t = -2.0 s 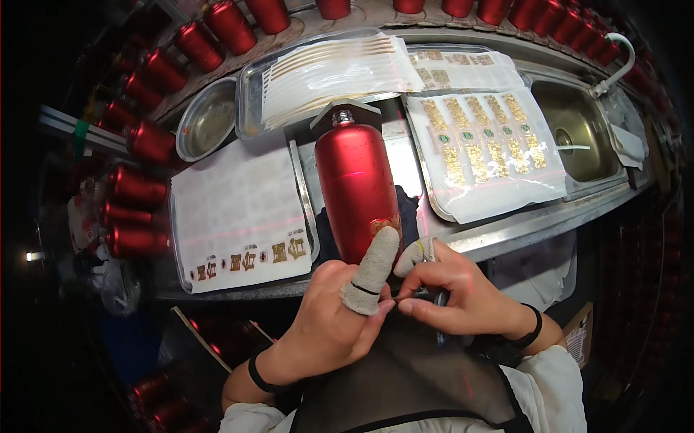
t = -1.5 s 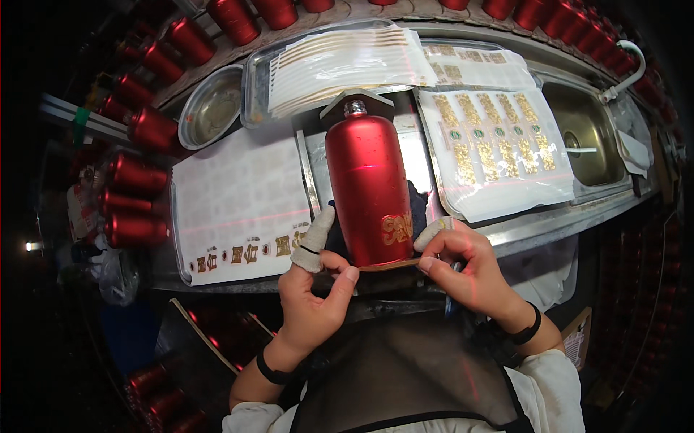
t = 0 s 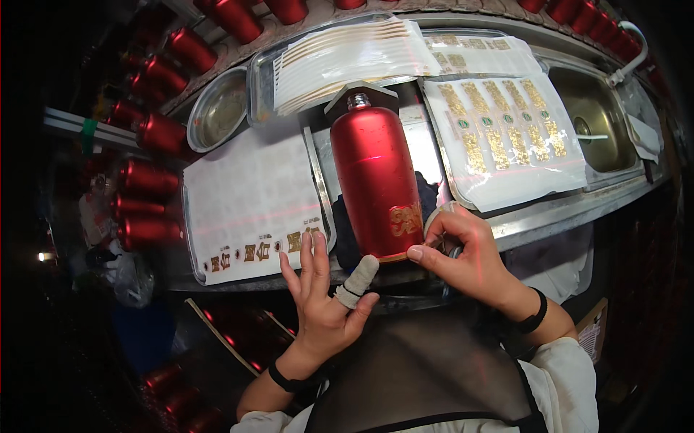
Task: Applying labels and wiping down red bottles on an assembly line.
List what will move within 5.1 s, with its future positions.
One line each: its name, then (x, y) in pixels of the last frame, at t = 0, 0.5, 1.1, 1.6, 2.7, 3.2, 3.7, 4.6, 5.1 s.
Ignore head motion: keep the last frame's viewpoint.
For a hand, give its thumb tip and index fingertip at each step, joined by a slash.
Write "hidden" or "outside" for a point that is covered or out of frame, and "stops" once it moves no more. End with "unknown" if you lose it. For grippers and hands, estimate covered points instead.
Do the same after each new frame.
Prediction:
thin gold strip decal: (395, 257) (398, 256) (399, 256) hidden (407, 253) (403, 257) (415, 251) (409, 252) (399, 256)
dark blue squeegee: (448, 284) (454, 285) (461, 286) hidden (457, 277) (463, 290) (457, 282) (460, 286) (459, 289)
left hand: (374, 296)/(371, 262) (397, 275)/(419, 246) (370, 287)/(362, 254) (404, 251)/(423, 225) (394, 255)/(392, 220) (369, 283)/(362, 256) (388, 276)/(401, 251) (383, 275)/(393, 254) (386, 269)/(368, 231)
right hand: (414, 252)/(439, 243) (429, 248)/(432, 243) (431, 251)/(438, 246) (431, 249)/(437, 241) (428, 247)/(436, 242) (433, 257)/(441, 254) (431, 248)/(439, 245) stops

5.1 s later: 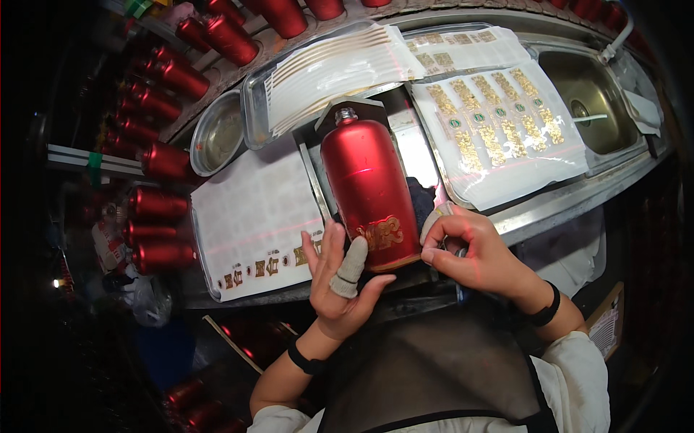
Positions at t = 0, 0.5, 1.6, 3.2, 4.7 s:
thin gold strip decal: (399, 262) (415, 257) hidden hidden hidden
left hand: (389, 275)/(367, 240) (394, 279)/(398, 257) (409, 261)/(413, 232) (387, 287)/(386, 261) (396, 261)/(383, 213)
right hand: (426, 255)/(432, 252) (426, 254)/(432, 249) (431, 249)/(437, 247) (399, 263)/(408, 231) (435, 281)/(420, 275)

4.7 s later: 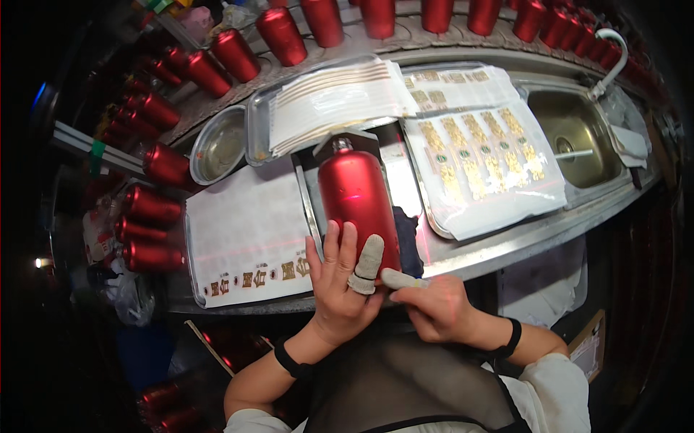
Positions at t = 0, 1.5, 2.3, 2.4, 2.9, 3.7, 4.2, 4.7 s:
small square gold decal: hidden (441, 102) (342, 206) (343, 208) (352, 206) stops
left hand: (377, 282)/(368, 236) (371, 298)/(324, 232) (372, 280)/(310, 210) (347, 249)/(303, 197) (349, 212)/(322, 177) (350, 219)/(322, 176) (352, 210)/(323, 173) (351, 209)/(325, 173)
right hand: (412, 303)/(399, 297) (448, 97)/(449, 95) (367, 197)/(366, 182) (366, 191)/(363, 175) (366, 207)/(388, 177) (368, 216)/(389, 177) (363, 208)/(388, 175) (364, 207)/(387, 174)

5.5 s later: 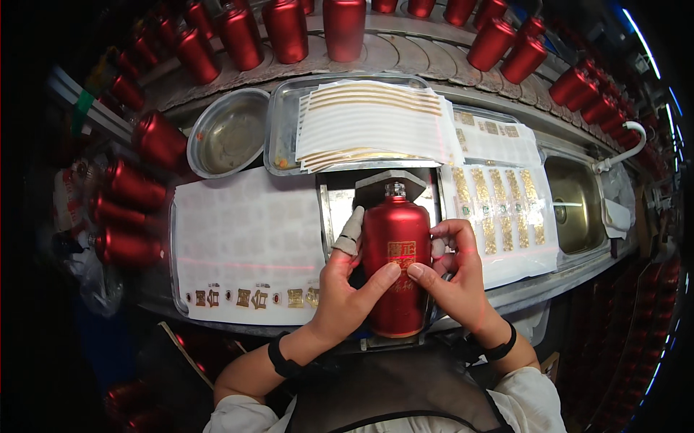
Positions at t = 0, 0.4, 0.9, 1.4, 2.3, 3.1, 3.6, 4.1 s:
red bottle: (397, 264) (396, 267) (390, 263) (392, 268) (408, 258) outside outside hidden
dark blue squeegee: hidden (458, 265) (423, 212) (418, 270) hidden hidden hidden hidden
dark navy cloth: hidden hidden hidden hidden hidden (348, 342) (363, 304) (372, 295)
left hand: (395, 265)/(362, 211) (396, 283)/(363, 224) (368, 274)/(361, 222) (361, 277)/(359, 226) (408, 182)/(394, 178) outside outside (129, 228)/(97, 232)
right hand: (411, 264)/(434, 231) (450, 263)/(468, 234) (416, 219)/(411, 197) (421, 258)/(423, 253) (414, 318)/(440, 253) (336, 360)/(284, 331) (338, 340)/(305, 301) (374, 336)/(363, 285)

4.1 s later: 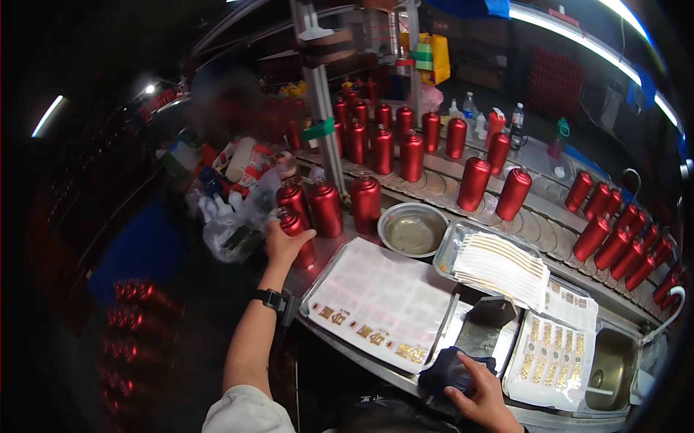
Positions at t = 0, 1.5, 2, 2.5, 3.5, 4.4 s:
red bottle: (297, 238) (480, 359) (482, 361) (481, 360) (487, 347) (482, 348)
large gold character decal: (371, 336) (371, 336) (375, 334) (384, 264) (492, 343) (490, 349)
dark navy cloth: (453, 373) (437, 376) stops
left hand: (310, 232)/(280, 210) (470, 332)/(459, 310) (361, 322)/(357, 283) (374, 252)/(372, 245) (495, 320)/(513, 306) (485, 358)/(474, 313)
right hand: (446, 393)/(463, 355) (467, 400)/(507, 354) (469, 400)/(509, 356) (465, 400)/(508, 354) (482, 360)/(510, 333) (498, 323)/(507, 315)

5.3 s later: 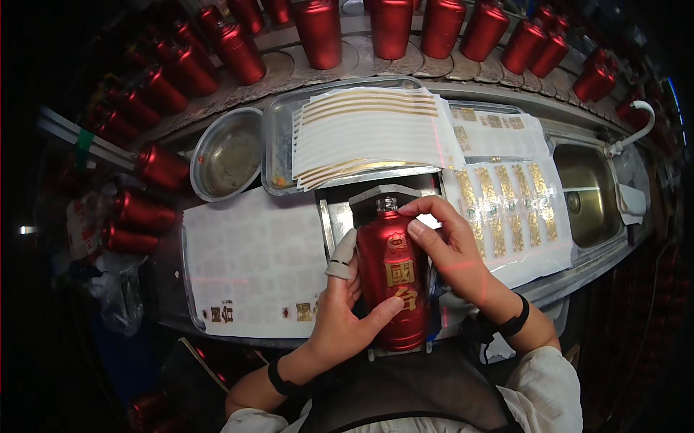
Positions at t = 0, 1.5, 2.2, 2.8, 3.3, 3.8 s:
dark blue squeegee: (434, 284) (448, 326) (457, 319) (449, 331) (475, 260) (437, 198)
right hand: (407, 227)/(403, 212) (420, 295)/(429, 234) (433, 279)/(431, 227) (413, 305)/(430, 237) (479, 228)/(474, 211) (427, 200)/(433, 175)

